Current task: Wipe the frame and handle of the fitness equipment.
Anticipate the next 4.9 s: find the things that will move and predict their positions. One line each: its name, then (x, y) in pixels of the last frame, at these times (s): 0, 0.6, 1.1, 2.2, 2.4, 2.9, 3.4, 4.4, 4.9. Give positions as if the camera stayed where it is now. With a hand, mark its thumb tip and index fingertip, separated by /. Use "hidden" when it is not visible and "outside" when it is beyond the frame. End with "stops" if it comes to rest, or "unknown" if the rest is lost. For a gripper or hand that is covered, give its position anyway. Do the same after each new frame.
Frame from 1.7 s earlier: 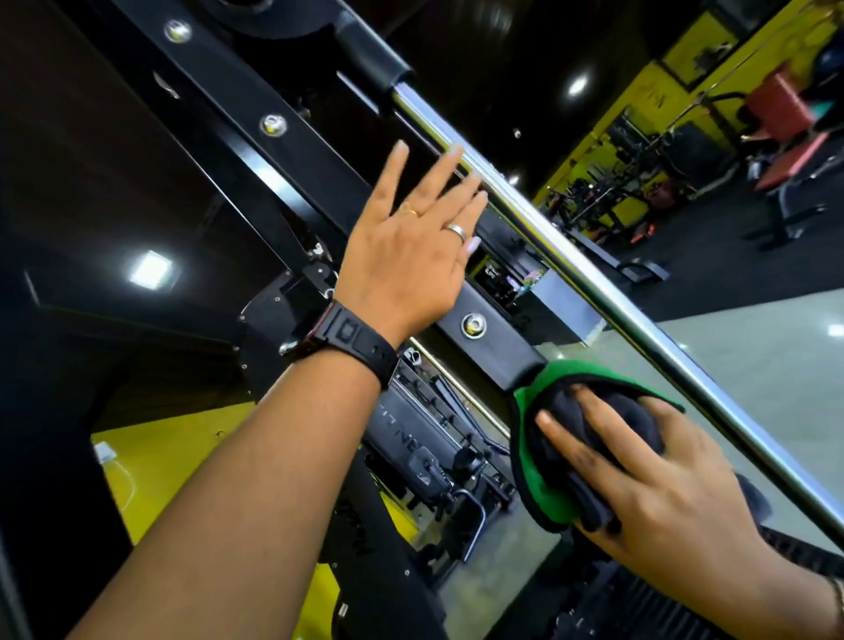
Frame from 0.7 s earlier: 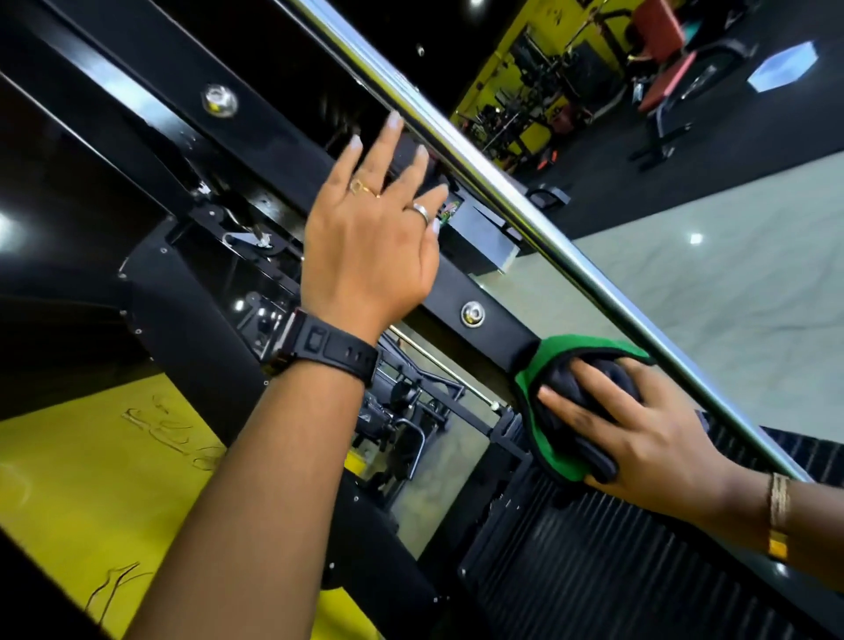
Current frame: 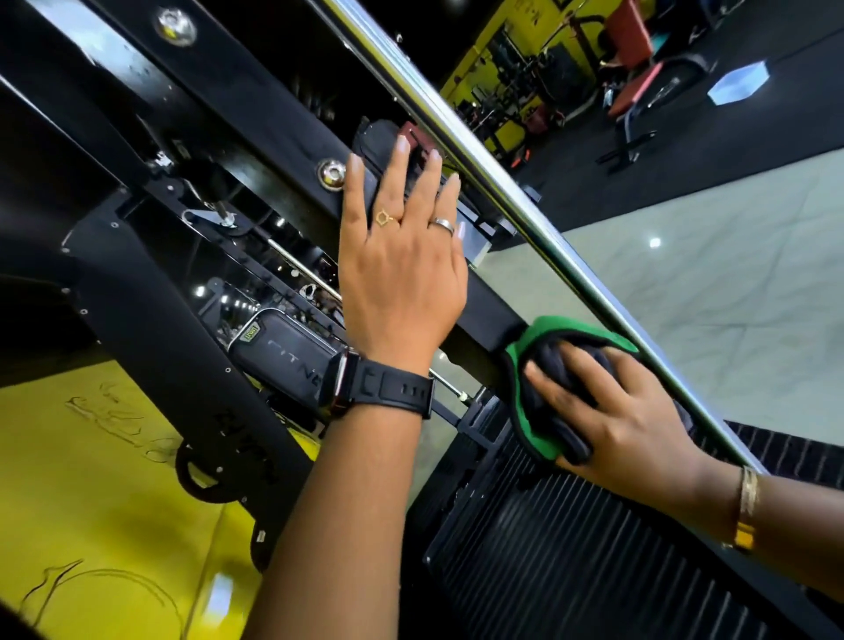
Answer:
green and dark gray cleaning cloth: (574, 389) (577, 366) (640, 449) (636, 412) (606, 369) (703, 483) (674, 452) (779, 566) (781, 590)
left hand: (456, 218)/(448, 162) (459, 228)/(445, 180) (474, 225)/(443, 181) (472, 242)/(464, 196) (493, 265)/(482, 222) (577, 348)/(561, 298) (582, 357)/(571, 308) (674, 492)/(677, 440) (699, 515)/(695, 456)
right hand: (536, 404)/(520, 347) (500, 430)/(516, 319) (594, 471)/(579, 420) (586, 447)/(589, 364) (557, 424)/(555, 336) (672, 554)/(650, 456) (621, 513)/(629, 424) (725, 600)/(754, 523) (702, 630)/(738, 554)

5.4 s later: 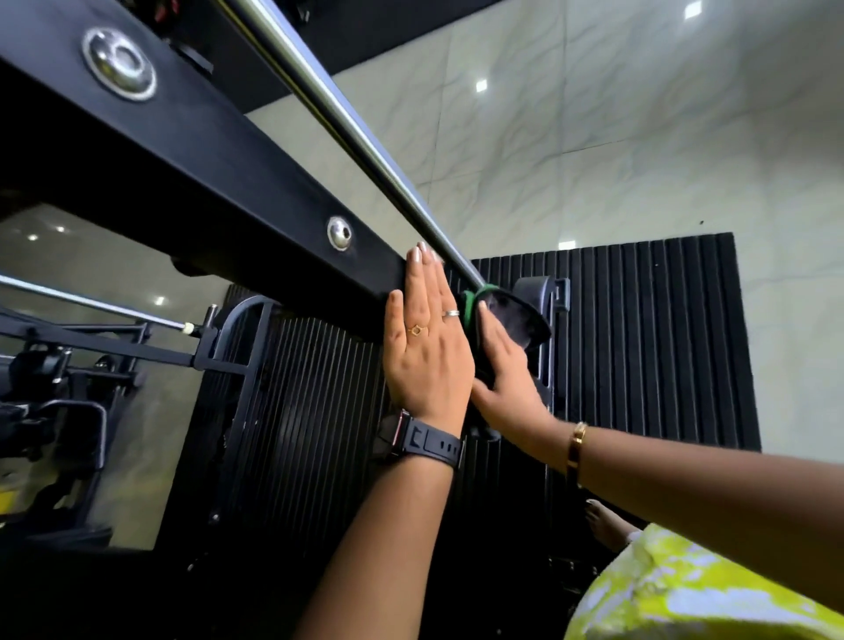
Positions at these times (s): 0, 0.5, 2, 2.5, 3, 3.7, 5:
green and dark gray cleaning cloth: (508, 330) (502, 325) (520, 342) (518, 344) (543, 372) (534, 363) (546, 384)
right hand: (462, 376)/(477, 300) (465, 357)/(480, 291) (518, 399)/(483, 329) (492, 384)/(492, 317) (529, 403)/(519, 353) (517, 396)/(514, 341) (545, 417)/(534, 381)

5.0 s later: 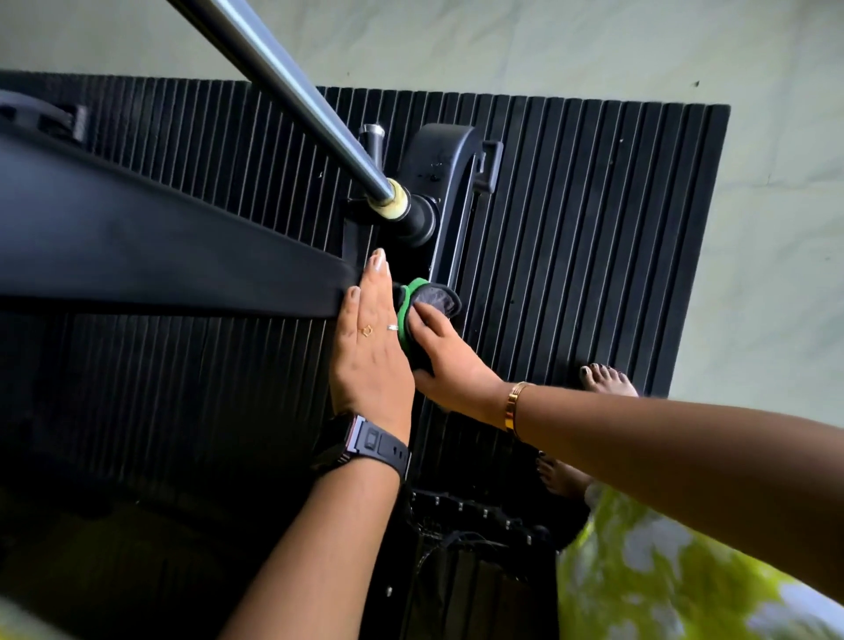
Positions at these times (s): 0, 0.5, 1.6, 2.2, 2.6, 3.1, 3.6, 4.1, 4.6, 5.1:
green and dark gray cleaning cloth: (426, 313) (449, 319) hidden hidden hidden hidden hidden hidden hidden hidden
right hand: (414, 369)/(407, 304) (436, 353)/(437, 309) unknown

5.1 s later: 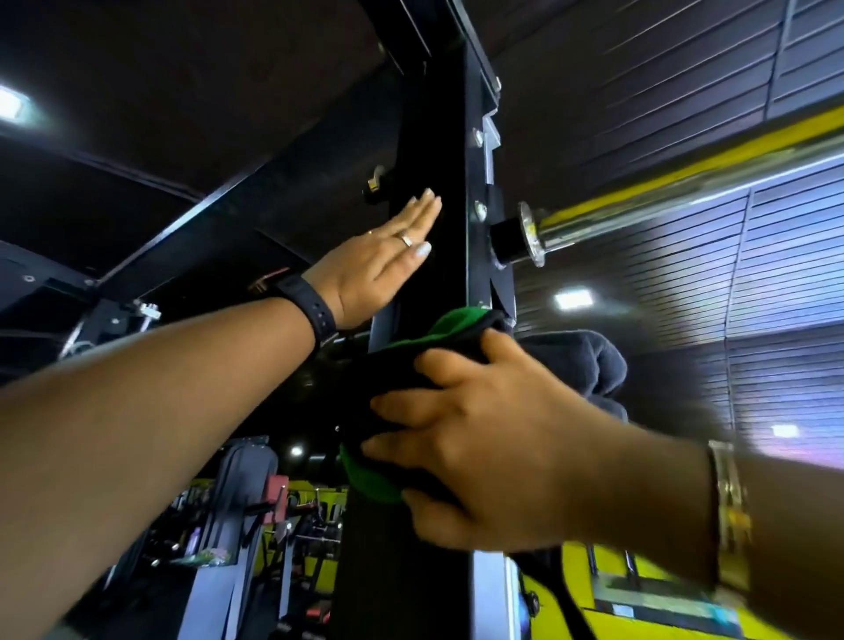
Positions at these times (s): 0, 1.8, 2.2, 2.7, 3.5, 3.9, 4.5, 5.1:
green and dark gray cleaning cloth: (488, 389) outside outside outside outside outside outside outside
left hand: (428, 248)/(434, 204) (418, 458)/(430, 358) (417, 582)/(444, 455) (386, 631)/(433, 503) outside outside outside outside
right hand: (410, 494)/(398, 452) outside outside unknown

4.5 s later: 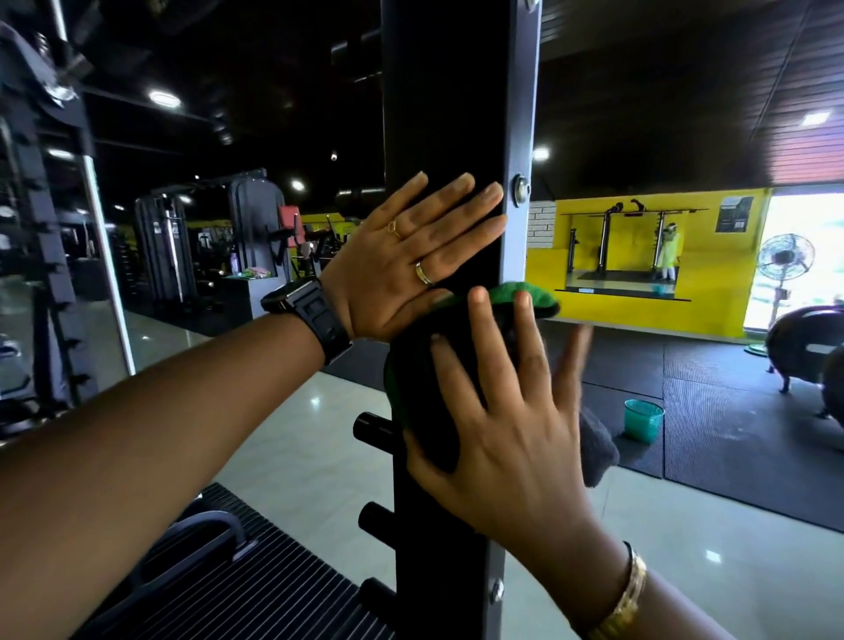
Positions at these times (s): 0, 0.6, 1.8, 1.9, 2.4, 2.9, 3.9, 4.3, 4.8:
green and dark gray cleaning cloth: (494, 383) (518, 419) (505, 569) (509, 558) (504, 584) (507, 542) outside (512, 636) outside
left hand: (459, 282)/(504, 204) (461, 281)/(504, 202) (479, 311)/(471, 230) (480, 321)/(469, 239) (481, 351)/(480, 261) (479, 368)/(473, 287) (470, 464)/(474, 394) (471, 492)/(473, 423) (474, 521)/(471, 449)
right hand: (421, 419)/(447, 337) (410, 430)/(410, 375) (423, 588)/(418, 515) (424, 552)/(425, 489) (415, 585)/(406, 532) (395, 530)/(405, 490) outside/(400, 604) (415, 633)/(423, 587) outside

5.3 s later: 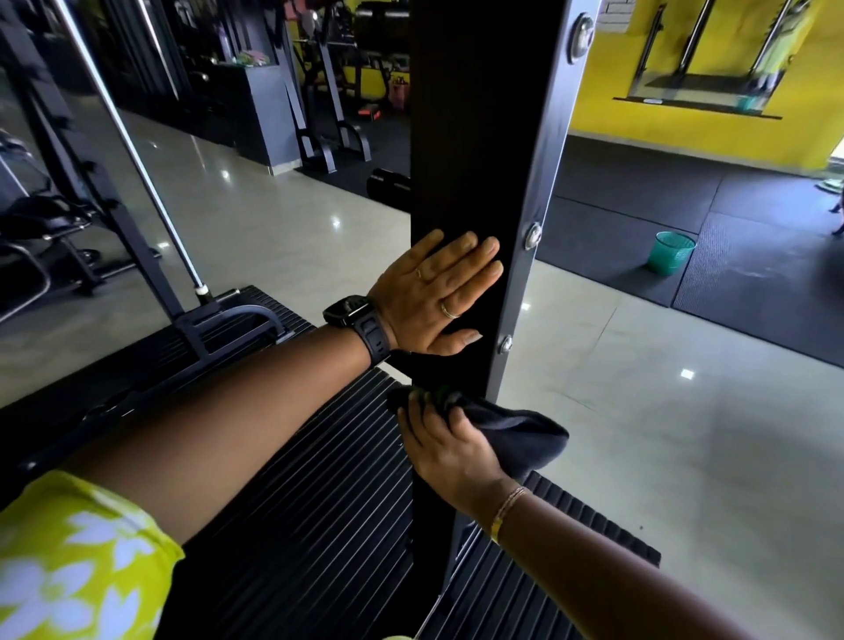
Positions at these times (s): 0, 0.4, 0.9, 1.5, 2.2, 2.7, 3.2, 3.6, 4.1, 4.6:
green and dark gray cleaning cloth: (491, 431) (491, 455) (490, 484) (479, 475) (475, 471) (478, 457) (479, 468) (485, 445) (479, 458) (473, 488)
left hand: (486, 318)/(504, 249) (475, 361)/(483, 308) (472, 358)/(482, 307) (472, 356)/(477, 305) (471, 358)/(474, 306) (469, 359)/(471, 307) (473, 356)/(467, 300) (475, 353)/(469, 298) (485, 380)/(481, 322) unknown
right hand: (421, 424)/(413, 404) (444, 462)/(430, 446) (443, 524)/(434, 499) (415, 491)/(413, 469) (452, 489)/(431, 480) (433, 466)/(423, 449) (430, 488)/(419, 471) (434, 476)/(423, 446) (435, 503)/(427, 468) (428, 508)/(425, 487)

